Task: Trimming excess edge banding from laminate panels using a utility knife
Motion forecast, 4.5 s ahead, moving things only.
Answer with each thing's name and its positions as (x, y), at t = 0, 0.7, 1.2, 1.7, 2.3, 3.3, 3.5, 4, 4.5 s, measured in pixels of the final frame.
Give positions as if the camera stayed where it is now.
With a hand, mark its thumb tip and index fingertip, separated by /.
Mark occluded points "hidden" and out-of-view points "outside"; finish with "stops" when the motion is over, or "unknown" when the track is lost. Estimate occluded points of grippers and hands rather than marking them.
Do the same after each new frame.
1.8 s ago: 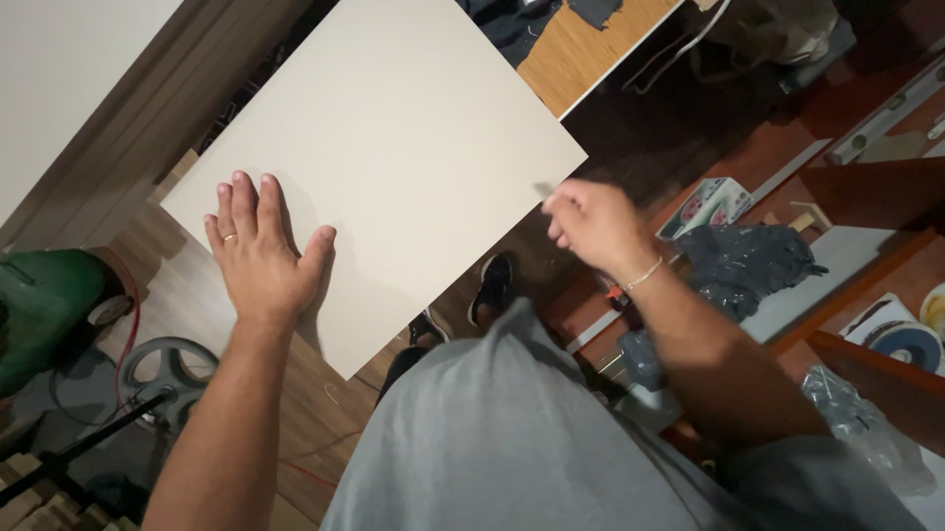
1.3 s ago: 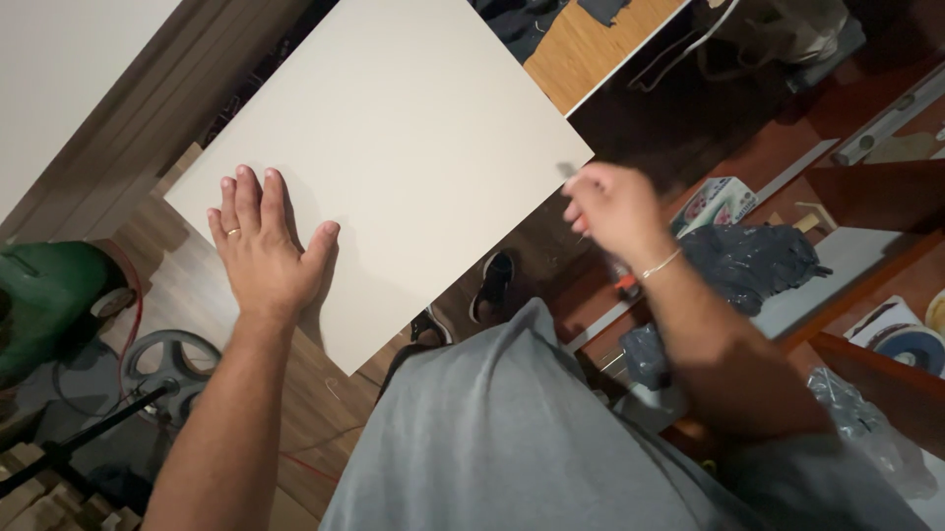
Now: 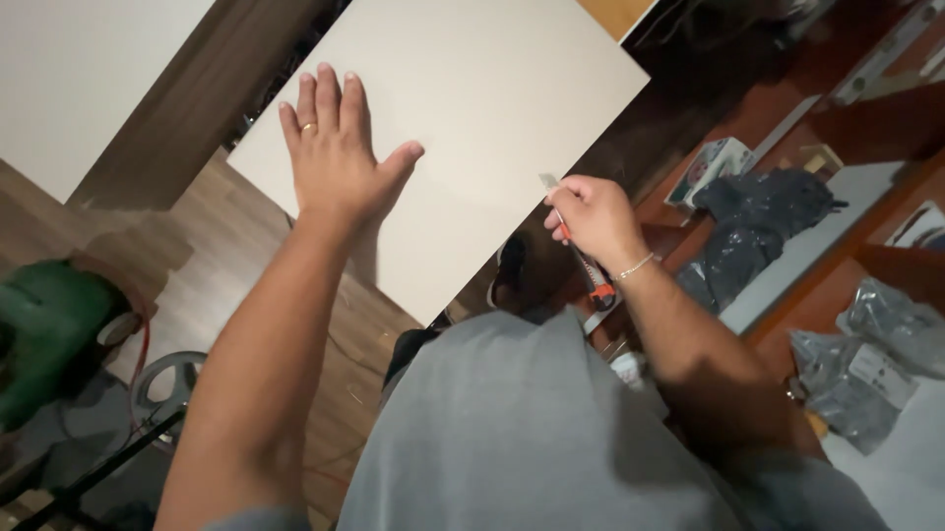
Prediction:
orange and black utility knife: (579, 245) (476, 356) (454, 374) (472, 361) (505, 354) (686, 120) (688, 106) stops
right hand: (558, 195)/(547, 210) (449, 313)/(446, 333) (429, 338)/(422, 356) (453, 333)/(449, 296) (476, 328)/(453, 296) (660, 82)/(652, 93) (658, 76)/(657, 92) (656, 71)/(664, 86) (660, 74)/(672, 88)

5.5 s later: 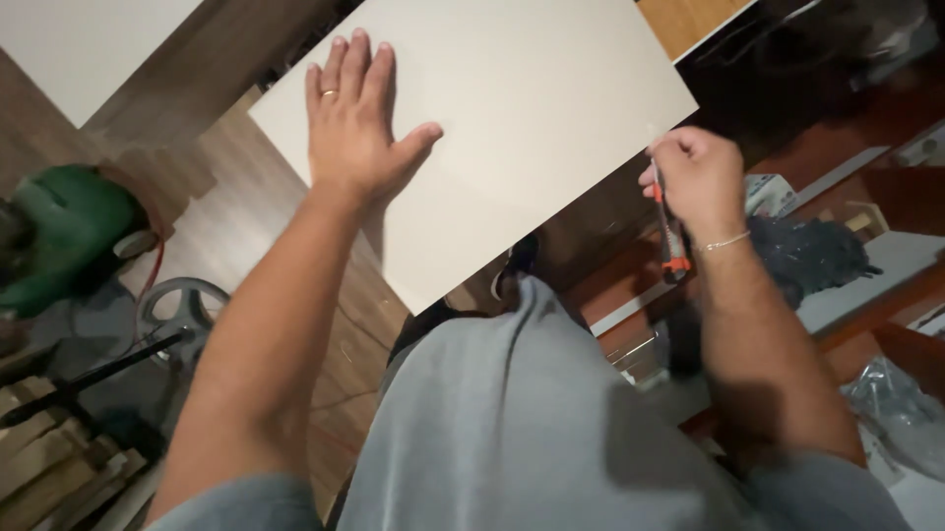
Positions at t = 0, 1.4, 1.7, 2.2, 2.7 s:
orange and black utility knife: (664, 211) (584, 313) (744, 153) outside outside
left hand: (440, 125)/(386, 46) (456, 320)/(468, 268) (401, 302)/(404, 293) (400, 277)/(407, 288) (416, 268)/(367, 250)
right hand: (662, 151)/(645, 156) (586, 265)/(578, 268) (769, 100)/(745, 121) outside (687, 67)/(672, 93)

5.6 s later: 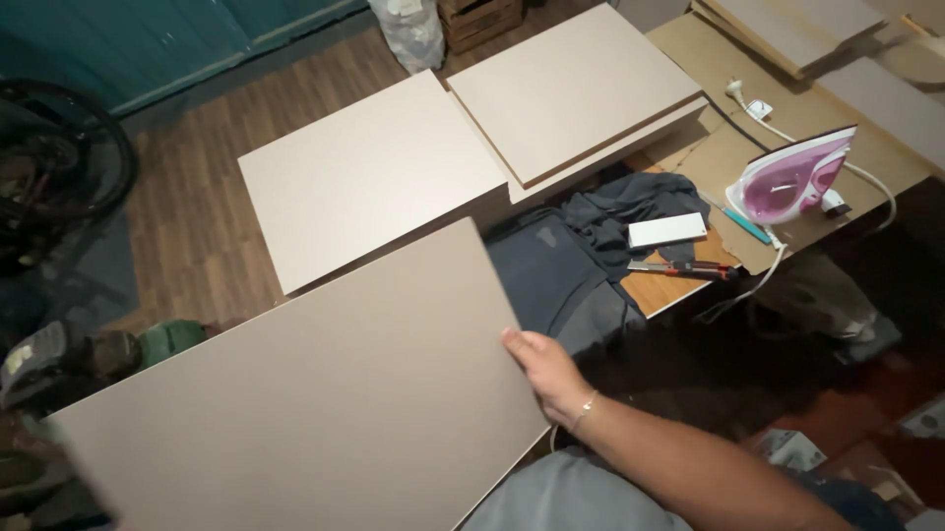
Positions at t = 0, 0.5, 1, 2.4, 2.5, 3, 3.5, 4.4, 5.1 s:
cream laminate panel: (307, 420) (519, 350) (512, 318) (555, 288) (560, 291) (588, 273) stops
orange and black utility knife: (682, 268) (682, 268) (683, 275) (662, 373) (658, 370) (659, 393) (662, 384) (667, 377) (674, 375)
right hand: (505, 330)/(501, 344) (623, 296)/(625, 295) (674, 276)/(674, 262) (659, 336)/(641, 349) (660, 331)/(638, 349) (645, 367)/(637, 374) (652, 361)/(650, 370) (652, 352)/(663, 368) (656, 347)/(665, 365)

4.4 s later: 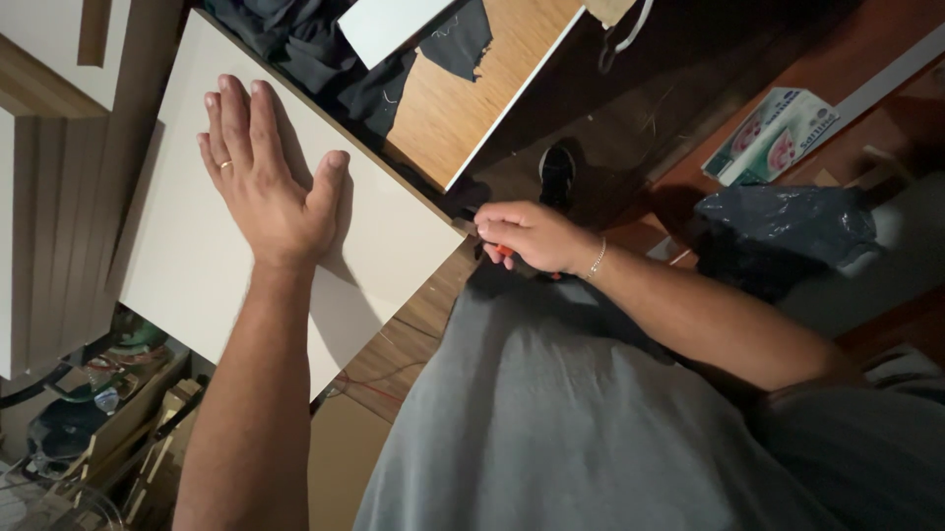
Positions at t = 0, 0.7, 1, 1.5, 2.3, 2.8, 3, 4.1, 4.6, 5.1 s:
orange and black utility knife: (509, 251) (512, 255) (515, 261) (516, 261) (517, 268) (518, 274) (510, 273) (510, 268) (510, 255) (512, 251)
right hand: (480, 227)/(498, 248) (477, 228)/(491, 253) (483, 232)/(491, 256) (483, 232)/(491, 260) (485, 233)/(475, 259) (486, 238)/(475, 264) (480, 233)/(470, 261) (466, 225)/(478, 240) (471, 222)/(485, 243) (467, 220)/(477, 241)

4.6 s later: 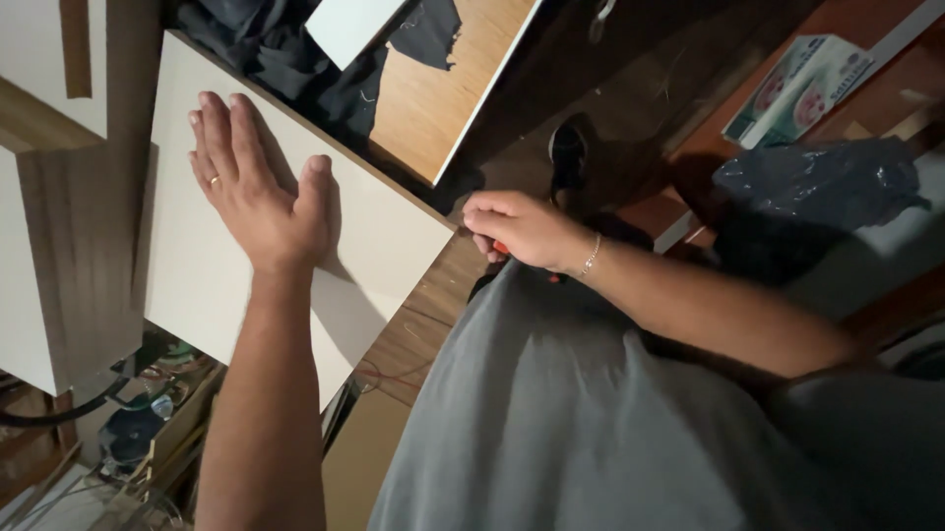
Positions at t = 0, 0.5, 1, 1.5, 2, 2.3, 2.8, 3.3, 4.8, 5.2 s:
cream laminate panel: (270, 240) (277, 239) (276, 241) (277, 245) (277, 268) (293, 259) (297, 251) (307, 234) (284, 261) (282, 267)
orange and black utility knife: (508, 248) (509, 244) (509, 247) (513, 255) (541, 260) (531, 234) (529, 232) (562, 208) (551, 226) (542, 228)
left hand: (317, 159)/(238, 99) (320, 160)/(239, 99) (318, 159)/(239, 99) (321, 160)/(241, 101) (322, 194)/(252, 155) (280, 333)/(226, 339) (301, 371)/(307, 376) (318, 382)/(294, 385) (274, 288)/(211, 265) (271, 287)/(209, 264)
right hand: (467, 217)/(482, 238) (463, 216)/(474, 237) (463, 219)/(474, 240) (468, 225)/(472, 251) (514, 220)/(513, 231) (494, 209)/(492, 212) (491, 200)/(488, 202) (539, 166)/(527, 187) (499, 208)/(501, 202) (493, 207)/(512, 223)

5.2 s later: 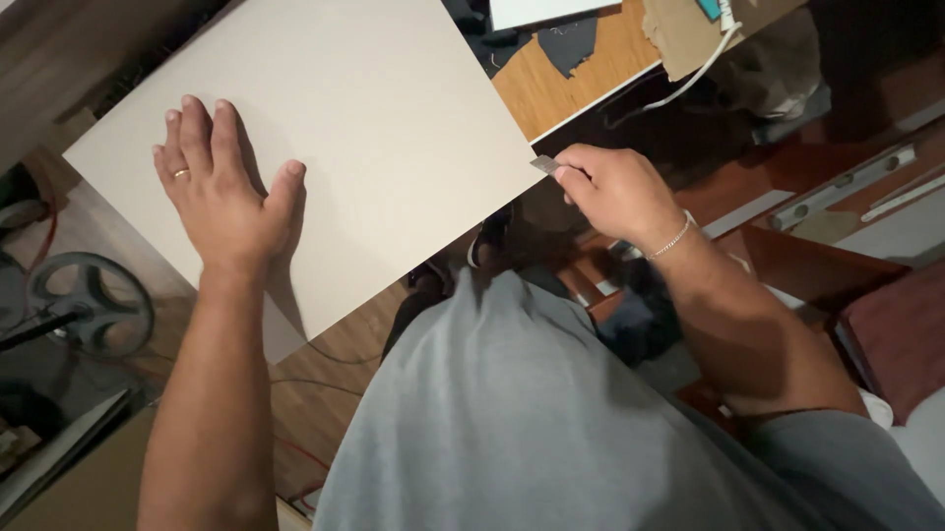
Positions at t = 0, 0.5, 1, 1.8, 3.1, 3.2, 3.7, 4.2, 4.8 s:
cream laminate panel: (313, 150) (314, 145) (313, 155) (287, 153) (286, 152) (285, 154) (286, 153) (293, 150) (305, 145)
orange and black utility knife: (598, 204) (593, 211) (583, 228) (561, 237) (537, 251) (536, 253) (491, 277) (548, 260) (580, 213)
left hand: (297, 162)/(224, 107) (300, 161)/(227, 104) (291, 176)/(229, 105) (321, 162)/(266, 64) (343, 145)/(281, 38) (343, 145)/(280, 39) (339, 147)/(277, 42) (339, 147)/(281, 40) (342, 144)/(278, 34)
right hand: (566, 173)/(569, 194) (563, 172)/(569, 196) (560, 180)/(558, 203) (551, 182)/(540, 193) (529, 196)/(518, 206) (529, 196)/(516, 206) (482, 227)/(474, 235) (553, 210)/(543, 212) (553, 169)/(554, 176)

